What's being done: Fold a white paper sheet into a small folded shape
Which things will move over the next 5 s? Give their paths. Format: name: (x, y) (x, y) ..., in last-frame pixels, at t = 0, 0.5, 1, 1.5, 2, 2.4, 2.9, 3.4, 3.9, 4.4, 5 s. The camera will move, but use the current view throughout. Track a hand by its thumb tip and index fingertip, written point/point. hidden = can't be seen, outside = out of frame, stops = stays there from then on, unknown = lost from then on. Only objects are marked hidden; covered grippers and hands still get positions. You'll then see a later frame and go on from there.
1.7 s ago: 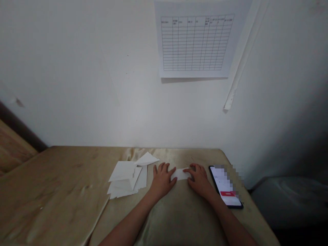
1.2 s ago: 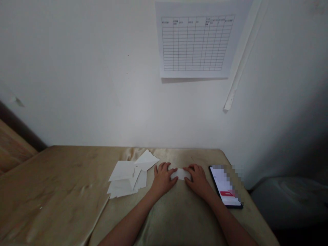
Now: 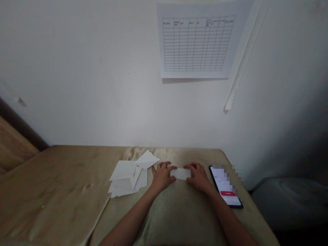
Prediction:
left hand: (174, 179)/(177, 169) (169, 178)/(175, 169) (172, 176)/(173, 170) (174, 177)/(174, 174) (179, 179)/(179, 173) (180, 179)/(179, 173) (180, 179)/(178, 172) (178, 179)/(178, 173) (172, 181)/(177, 172) (169, 181)/(176, 172) (174, 183)/(176, 172)

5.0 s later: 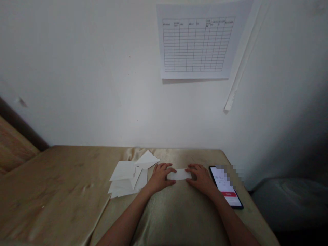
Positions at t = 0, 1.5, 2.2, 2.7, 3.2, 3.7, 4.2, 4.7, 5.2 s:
left hand: (174, 184)/(176, 172) (179, 182)/(178, 174) stops
right hand: (188, 180)/(186, 171) (188, 176)/(186, 177) (186, 172)/(187, 173) stops

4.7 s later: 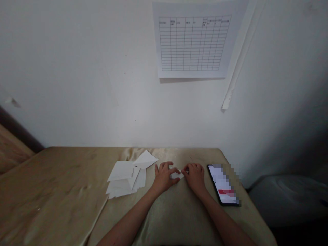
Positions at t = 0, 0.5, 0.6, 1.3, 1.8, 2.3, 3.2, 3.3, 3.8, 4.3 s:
right hand: (184, 170)/(185, 171) (183, 172)/(185, 171) (182, 174)/(186, 171) (191, 169)/(190, 167) (191, 167)/(190, 167) (189, 170)/(189, 169) (184, 180)/(187, 170) (184, 180)/(187, 170) (185, 176)/(187, 170) (187, 174)/(186, 171)

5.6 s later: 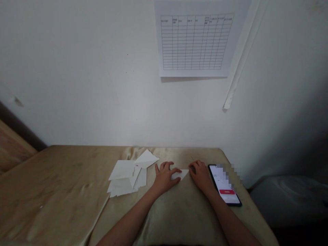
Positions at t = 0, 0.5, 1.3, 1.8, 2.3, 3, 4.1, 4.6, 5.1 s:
left hand: (179, 180)/(181, 172) (178, 182)/(181, 172) (178, 182)/(181, 172) (178, 182)/(181, 172) (178, 182)/(181, 172) (178, 180)/(181, 172) (178, 180)/(180, 172) (172, 181)/(177, 172) (172, 186)/(177, 172)
right hand: (191, 168)/(190, 167) (189, 172)/(189, 167) (184, 178)/(186, 169) (187, 174)/(187, 169) (192, 170)/(188, 168) (189, 171)/(188, 169) (185, 174)/(186, 169) stops

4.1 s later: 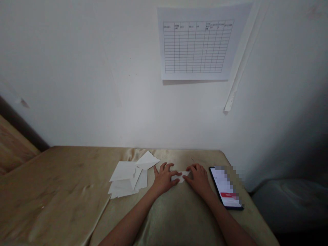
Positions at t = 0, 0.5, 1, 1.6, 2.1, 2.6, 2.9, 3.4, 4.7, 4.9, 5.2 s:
left hand: (178, 182)/(181, 174) (172, 183)/(178, 174) (173, 188)/(177, 174) (176, 185)/(177, 177) (177, 186)/(179, 177) (178, 180)/(179, 177) (176, 174)/(176, 173) (173, 176)/(176, 168) (176, 179)/(180, 176) (176, 178)/(178, 177) (176, 176)/(178, 176)
right hand: (185, 176)/(187, 171) (186, 176)/(187, 171) (186, 176)/(187, 172) (185, 182)/(183, 172) (184, 183)/(182, 174) (184, 178)/(182, 175) (187, 174)/(184, 175) stops

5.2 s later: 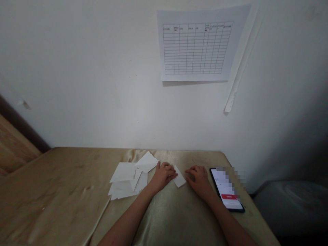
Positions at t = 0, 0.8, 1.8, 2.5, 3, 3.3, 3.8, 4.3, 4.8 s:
left hand: (177, 177)/(178, 177) (176, 185)/(178, 177) (176, 180)/(179, 176) (175, 180)/(179, 175) (177, 185)/(179, 175) stops
right hand: (188, 177)/(185, 173) (187, 177)/(185, 174) (187, 179)/(185, 173) (185, 180)/(182, 181) (186, 177)/(185, 179) (184, 175)/(184, 177) stops

